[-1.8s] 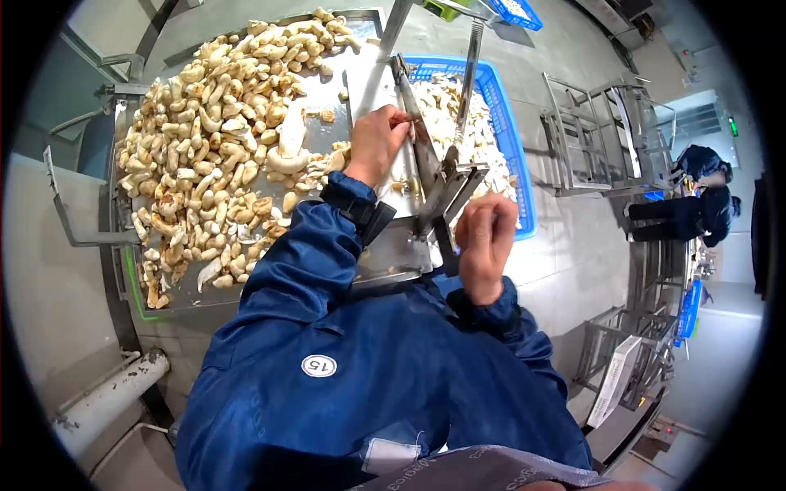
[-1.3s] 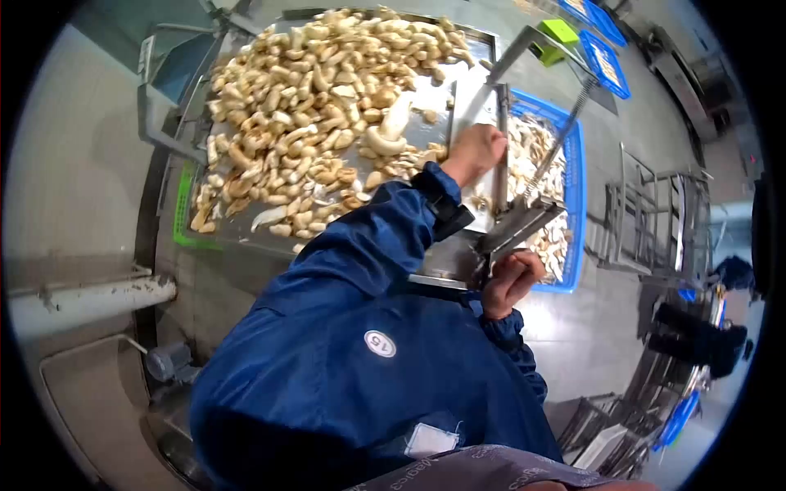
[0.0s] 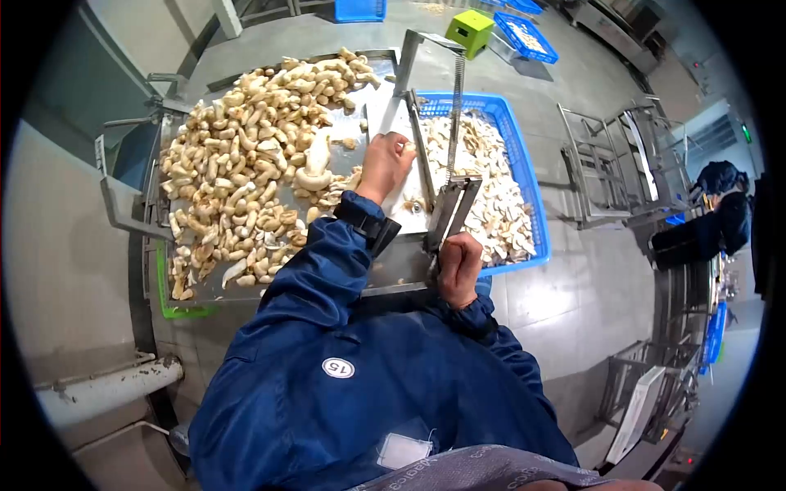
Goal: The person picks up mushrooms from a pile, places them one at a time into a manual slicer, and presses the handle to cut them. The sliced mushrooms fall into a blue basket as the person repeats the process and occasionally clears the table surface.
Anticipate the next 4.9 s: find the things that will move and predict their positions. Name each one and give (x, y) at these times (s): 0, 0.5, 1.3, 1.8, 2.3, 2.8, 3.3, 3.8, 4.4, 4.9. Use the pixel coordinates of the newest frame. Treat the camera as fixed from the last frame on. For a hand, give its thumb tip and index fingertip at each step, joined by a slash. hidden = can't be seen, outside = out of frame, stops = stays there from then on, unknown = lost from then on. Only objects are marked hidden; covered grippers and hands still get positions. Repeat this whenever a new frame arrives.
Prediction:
metal slicer lever handle: (452, 257) (470, 227) (466, 237) (453, 255) (454, 255) (454, 254) (449, 258) (450, 257) (473, 224) (470, 229)
small beige mushroom: (409, 150) (417, 158) (422, 160) (421, 159) (422, 162) hidden hidden hidden hidden hidden
small beige mushroom: hidden hidden hidden hidden hidden hidden (249, 196) (355, 158) (420, 153) (420, 153)
left hand: (414, 150)/(405, 142) (415, 154)/(413, 152) (416, 155)/(414, 154) (418, 155)/(414, 153) (418, 156)/(415, 151) (434, 153)/(432, 139) (247, 195)/(243, 191) (358, 165)/(353, 161) (415, 148)/(413, 148) (417, 150)/(414, 150)
right hand: (448, 245)/(449, 239) (469, 208)/(469, 200) (469, 223)/(465, 217) (453, 242)/(452, 239) (454, 247)/(452, 243) (445, 248)/(449, 241) (450, 247)/(450, 240) (451, 246)/(451, 239) (473, 204)/(470, 196) (470, 213)/(471, 208)

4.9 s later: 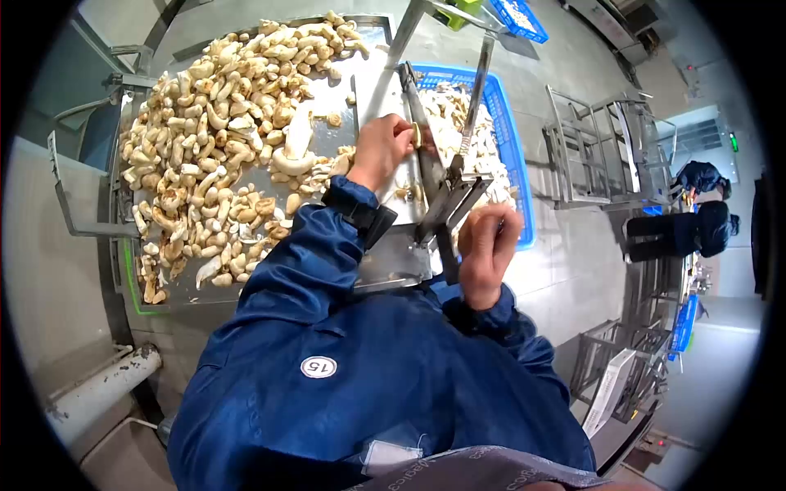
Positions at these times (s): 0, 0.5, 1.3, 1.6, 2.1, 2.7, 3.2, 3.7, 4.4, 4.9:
metal slicer lever handle: (479, 233) (455, 252) (464, 250) (461, 250) (465, 250) (477, 243) stops
thin white mushroom slice: hidden hidden hidden hidden hidden hidden hidden hidden (492, 196) (332, 296)
left hand: (412, 131)/(408, 130) (412, 134)/(409, 133) (416, 128)/(419, 131) (383, 111)/(382, 96) (290, 240)/(288, 232) (327, 266)/(329, 260) (323, 264)/(327, 258) (319, 264)/(324, 257) (324, 265)/(326, 260) (293, 260)/(361, 270)
right hand: (481, 218)/(482, 212) (455, 243)/(458, 236) (441, 250)/(458, 240) (446, 246)/(453, 240) (449, 245)/(460, 227) (453, 206)/(457, 200) (437, 181)/(440, 179) (459, 175)/(463, 168) (505, 189)/(498, 181) (347, 323)/(333, 301)

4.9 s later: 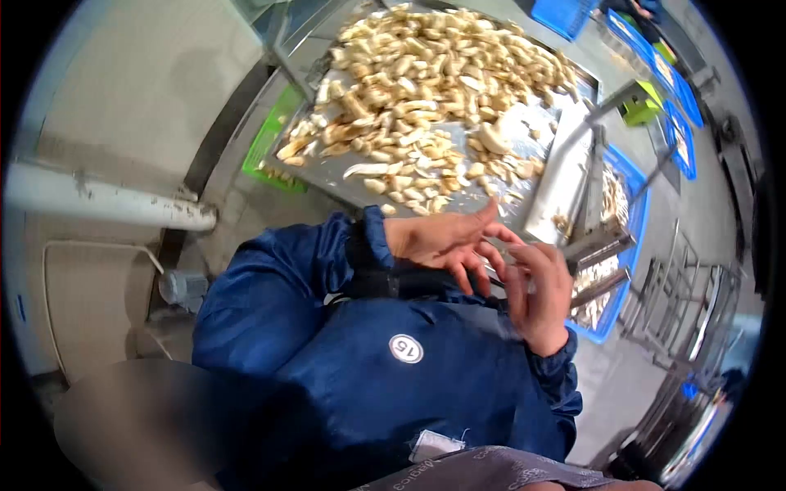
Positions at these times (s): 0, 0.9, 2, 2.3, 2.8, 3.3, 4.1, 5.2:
metal slicer lever handle: (599, 287) (599, 287) (599, 287) (599, 287) (606, 276) (598, 283) (597, 281) (569, 290)
small beige mushroom: hidden hidden (545, 165) (565, 174) (579, 192) (582, 194) (575, 201) hidden
left hand: (495, 198)/(517, 249) (228, 117)/(235, 112) (545, 167)/(549, 162) (567, 175)/(564, 173) (585, 185)/(577, 183) (585, 186)/(579, 186) (589, 187)/(583, 191) (448, 91)/(445, 87)
right hand: (505, 273)/(512, 246) (527, 278)/(527, 269) (592, 338)/(595, 332) (604, 305)/(623, 295) (608, 271)/(623, 255) (604, 272)/(608, 267) (606, 272)/(609, 267) (579, 284)/(581, 278)

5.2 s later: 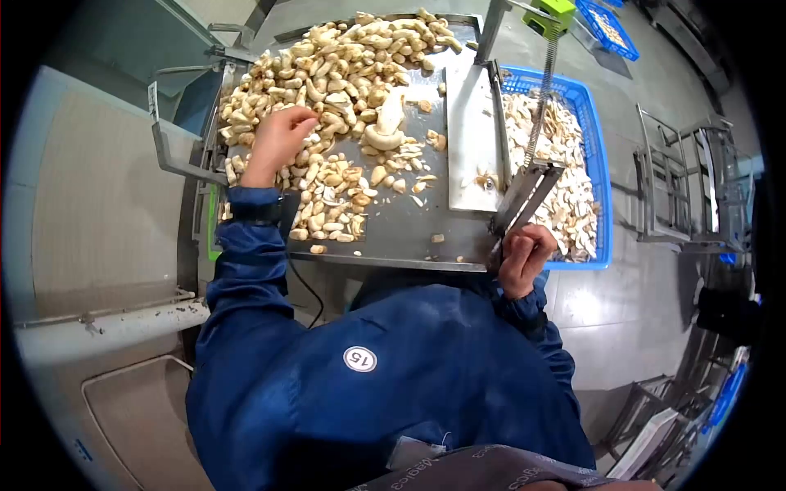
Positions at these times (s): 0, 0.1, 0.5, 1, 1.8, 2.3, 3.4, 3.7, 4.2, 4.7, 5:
metal slicer lever handle: (518, 248) (517, 248) (519, 247) (520, 247) (544, 229) (549, 223) (512, 244) (517, 247) (517, 246) (519, 247) (564, 202)
small beige mushroom: hidden hidden (328, 89) (493, 129) (499, 136) (501, 137) hidden hidden hidden hidden hidden
small beige mushroom: hidden hidden hidden hidden hidden hidden hidden (318, 148) (387, 113) (499, 126) (503, 129)
left hand: (313, 121)/(313, 117) (332, 114)/(331, 107) (336, 95)/(336, 89) (496, 120)/(487, 117) (498, 131)/(499, 129) (498, 133)/(499, 132) (380, 101)/(377, 90) (318, 151)/(314, 143) (394, 119)/(383, 114) (494, 124)/(496, 120) (499, 127)/(500, 124)
right hand: (523, 239)/(525, 231) (522, 240)/(526, 229) (522, 238)/(525, 229) (519, 237)/(526, 228) (547, 213)/(547, 204) (558, 206)/(552, 196) (509, 234)/(519, 225) (519, 236)/(524, 228) (518, 237)/(524, 228) (521, 239)/(526, 228) (576, 177)/(570, 163)

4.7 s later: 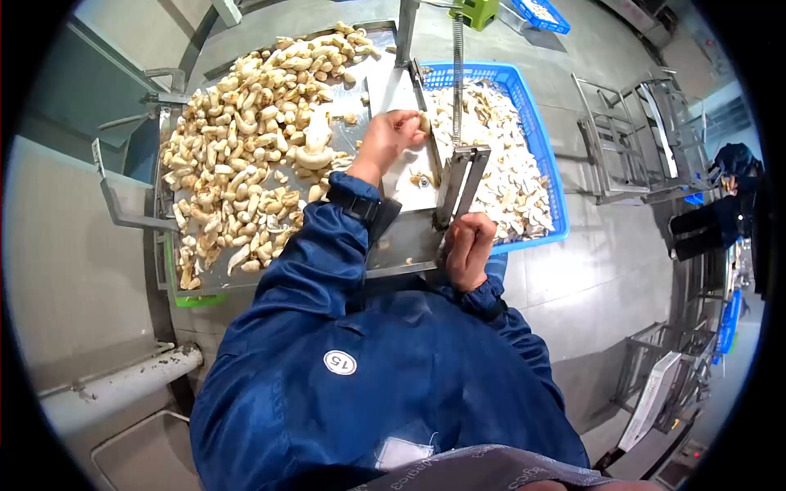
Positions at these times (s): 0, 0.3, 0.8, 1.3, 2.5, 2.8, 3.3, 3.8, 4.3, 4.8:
metal slicer lever handle: (463, 237) (489, 182) (479, 201) (460, 235) (467, 232) (472, 233) (470, 232) (472, 228) (463, 236) (461, 236)
left hand: (418, 122)/(420, 118) (424, 124)/(426, 121) (423, 123)/(425, 121) (425, 125)/(427, 122) (423, 116)/(413, 109) (436, 119)/(427, 120) (440, 125)/(440, 130) (395, 107)/(396, 107) (429, 127)/(433, 115) (283, 158)/(284, 141)
right hand: (461, 228)/(465, 217) (496, 156)/(488, 144) (487, 181)/(480, 173) (466, 227)/(466, 221) (454, 227)/(461, 216) (456, 228)/(466, 218) (453, 230)/(464, 217) (458, 222)/(468, 208) (459, 227)/(462, 216) (463, 227)/(466, 216)

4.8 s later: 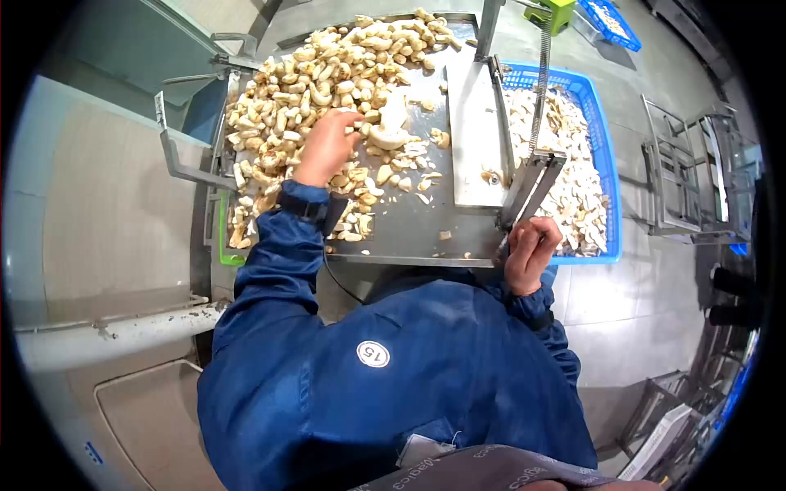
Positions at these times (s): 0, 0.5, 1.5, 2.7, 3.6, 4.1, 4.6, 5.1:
metal slicer lever handle: (524, 239) (524, 239) (540, 218) (521, 241) (531, 237) (525, 238) (526, 236) (533, 229)
small beige mushroom: (360, 126) (447, 117) (502, 127) (504, 105) hidden hidden hidden hidden
small beige mushroom: hidden hidden hidden hidden (391, 92) (498, 119) stops
left hand: (355, 133)/(359, 117) (448, 124)/(441, 110) (500, 126)/(496, 119) (504, 116)/(506, 104) (392, 97)/(387, 92) (497, 126)/(491, 116) (500, 128)/(494, 122) (501, 127)/(498, 117)
right hand: (527, 231)/(532, 220) (524, 230)/(529, 220) (554, 197)/(552, 191) (530, 227)/(534, 220) (518, 229)/(530, 218) (521, 229)/(530, 220) (529, 227)/(534, 223) (551, 216)/(544, 208)

